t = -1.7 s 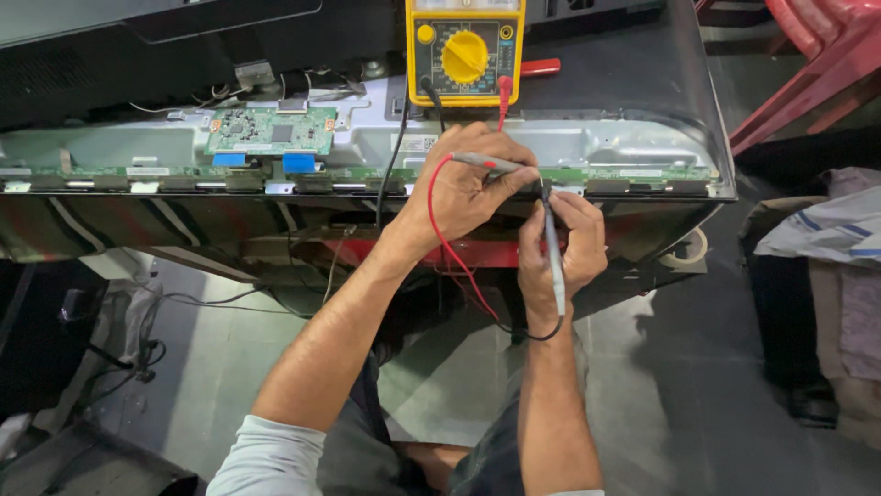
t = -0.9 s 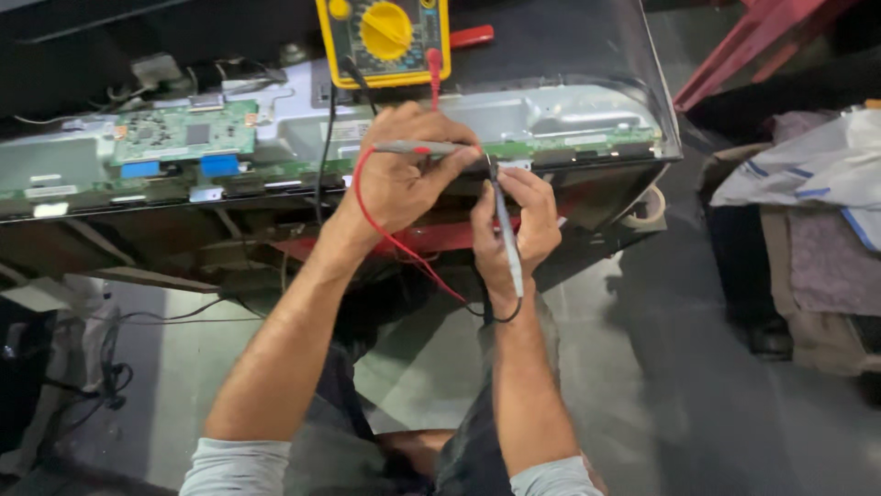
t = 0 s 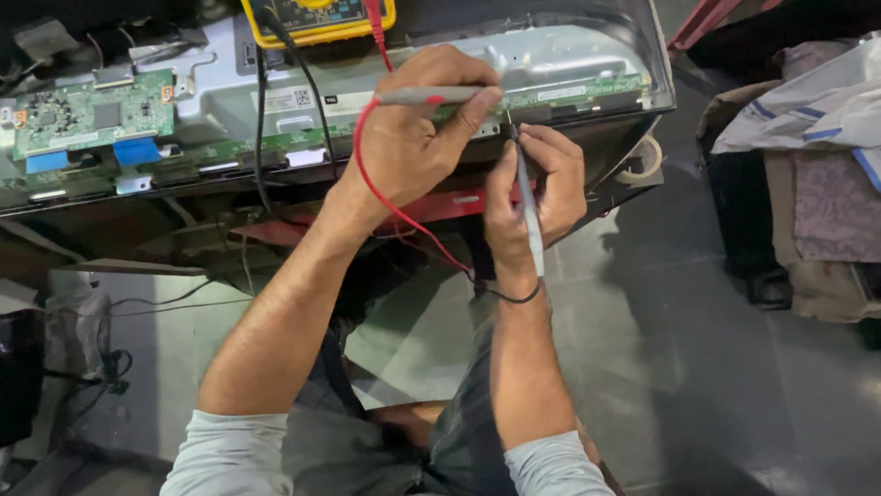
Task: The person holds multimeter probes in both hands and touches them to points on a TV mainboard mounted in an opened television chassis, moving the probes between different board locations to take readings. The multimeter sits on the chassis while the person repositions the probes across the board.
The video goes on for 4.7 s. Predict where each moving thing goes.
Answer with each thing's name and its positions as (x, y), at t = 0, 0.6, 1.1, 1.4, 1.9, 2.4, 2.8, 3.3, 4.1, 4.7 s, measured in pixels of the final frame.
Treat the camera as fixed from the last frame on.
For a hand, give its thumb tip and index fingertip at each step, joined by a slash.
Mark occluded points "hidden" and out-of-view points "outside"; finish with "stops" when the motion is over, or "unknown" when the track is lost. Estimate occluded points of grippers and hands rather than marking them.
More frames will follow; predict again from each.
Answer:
grey multimeter probe with red lead: (434, 95) (441, 101) (445, 100) (446, 101) (453, 100) (464, 97) (462, 98) (453, 99) stops
left hand: (495, 98)/(486, 85) (503, 108)/(495, 95) (505, 107)/(495, 96) (507, 110)/(496, 97) (503, 105)/(497, 92) (511, 109)/(504, 94) (507, 109)/(502, 94) (506, 111)/(500, 97) stops

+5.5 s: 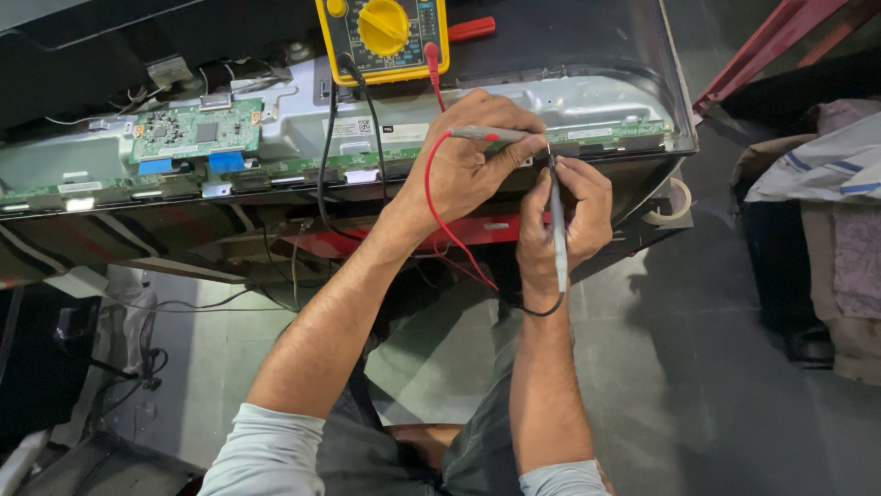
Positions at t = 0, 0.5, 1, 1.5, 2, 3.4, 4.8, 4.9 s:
grey multimeter probe with red lead: (494, 134) (492, 134) (510, 124) (506, 125) (507, 125) (511, 127) (499, 124) (511, 121)
grey multimeter probe with black lead: (557, 223) (559, 223) (570, 223) (569, 222) (570, 223) (570, 222) (589, 223) (607, 224)
left hand: (542, 147)/(535, 132) (541, 146)/(534, 132) (557, 141)/(548, 129) (556, 141)/(548, 127) (556, 142)/(547, 130) (555, 142)/(550, 130) (554, 139)/(550, 129) (566, 137)/(562, 125)
right hand: (542, 173)/(557, 164) (545, 175)/(559, 165) (557, 173)/(572, 163) (554, 173)/(570, 164) (555, 172)/(571, 164) (558, 172)/(574, 163) (581, 172)/(599, 164) (602, 170)/(619, 164)

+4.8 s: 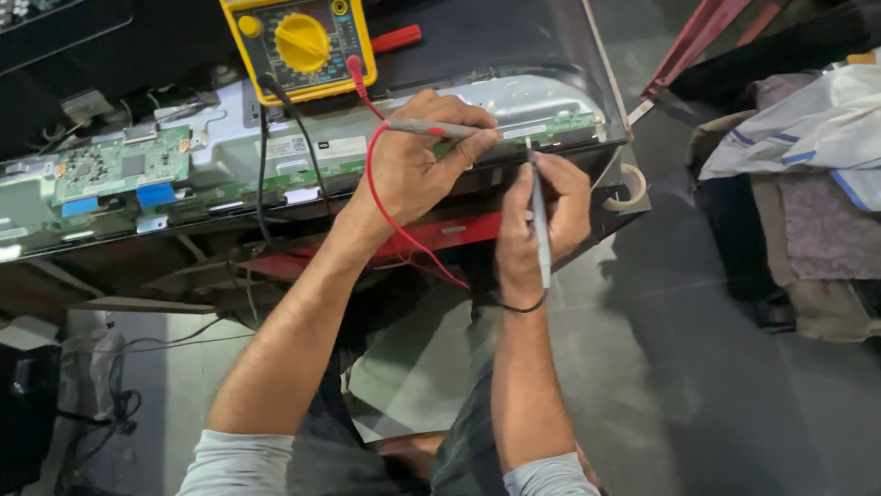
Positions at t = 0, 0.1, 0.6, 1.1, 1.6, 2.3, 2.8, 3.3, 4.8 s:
grey multimeter probe with red lead: (436, 130) (447, 125) (490, 117) (496, 118) (500, 119) (505, 120) (512, 119) (518, 116) (507, 121)
grey multimeter probe with black lead: (540, 218) (557, 217) (563, 214) stops
left hand: (492, 139)/(487, 130) (503, 136)/(498, 125) (545, 129)/(543, 115) (548, 132)/(548, 124) (550, 136)/(549, 120) (553, 133)/(551, 121) (554, 135)/(553, 121) (560, 136)/(558, 115) (553, 135)/(550, 121)
right hand: (527, 168)/(542, 159) (546, 165)/(561, 157) (556, 166)/(572, 155) (554, 163)/(571, 153) (554, 162)/(571, 153) (555, 163)/(570, 151) (559, 160)/(574, 151) (560, 158)/(577, 150) (553, 164)/(570, 150)

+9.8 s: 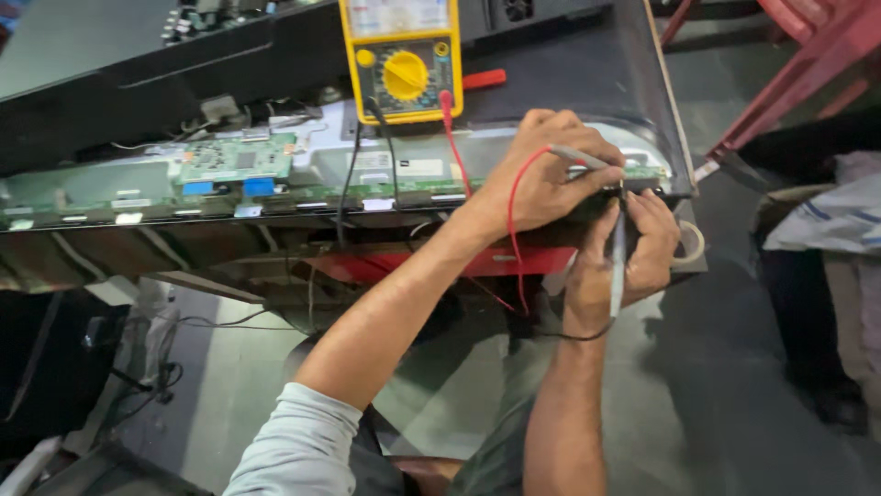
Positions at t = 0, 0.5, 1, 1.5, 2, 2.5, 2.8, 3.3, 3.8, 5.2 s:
grey multimeter probe with black lead: (618, 255) (620, 257) (620, 255) (616, 254) (652, 262) (634, 260) (630, 258) stops
right hand: (614, 200)/(631, 197) (613, 200)/(630, 199) (613, 201)/(631, 199) (611, 205)/(629, 198) (648, 207)/(669, 206) (631, 210)/(647, 205) (625, 211)/(645, 204) (620, 203)/(645, 198) stops

